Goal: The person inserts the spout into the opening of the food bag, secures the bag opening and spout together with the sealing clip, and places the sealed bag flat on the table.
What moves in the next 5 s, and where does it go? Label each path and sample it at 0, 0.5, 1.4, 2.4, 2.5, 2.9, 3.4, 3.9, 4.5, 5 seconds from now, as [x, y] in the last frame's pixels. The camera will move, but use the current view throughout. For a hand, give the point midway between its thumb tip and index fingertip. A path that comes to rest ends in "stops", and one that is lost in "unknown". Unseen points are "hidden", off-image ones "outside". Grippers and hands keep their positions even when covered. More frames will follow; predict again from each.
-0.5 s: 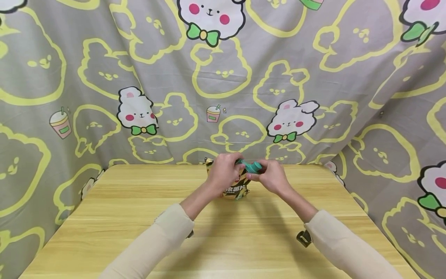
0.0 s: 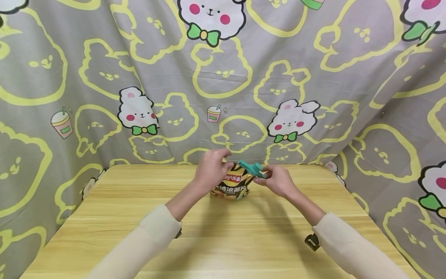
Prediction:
black and yellow chip bag: [232, 182] [230, 182] [230, 182] [231, 179] [231, 177] [232, 177] [232, 178] [232, 183] [231, 192] [231, 193]
teal sealing clip with spout: [254, 169] [253, 170] [253, 170] [254, 163] [254, 160] [254, 159] [254, 160] [252, 161] [248, 172] [247, 173]
left hand: [233, 161] [213, 161] [209, 186] [214, 188] [214, 188] [215, 188] [215, 189] [214, 192] stops
right hand: [258, 177] [257, 186] [252, 191] [246, 191] [246, 191] [247, 191] [248, 193] [249, 194] [248, 197] [249, 198]

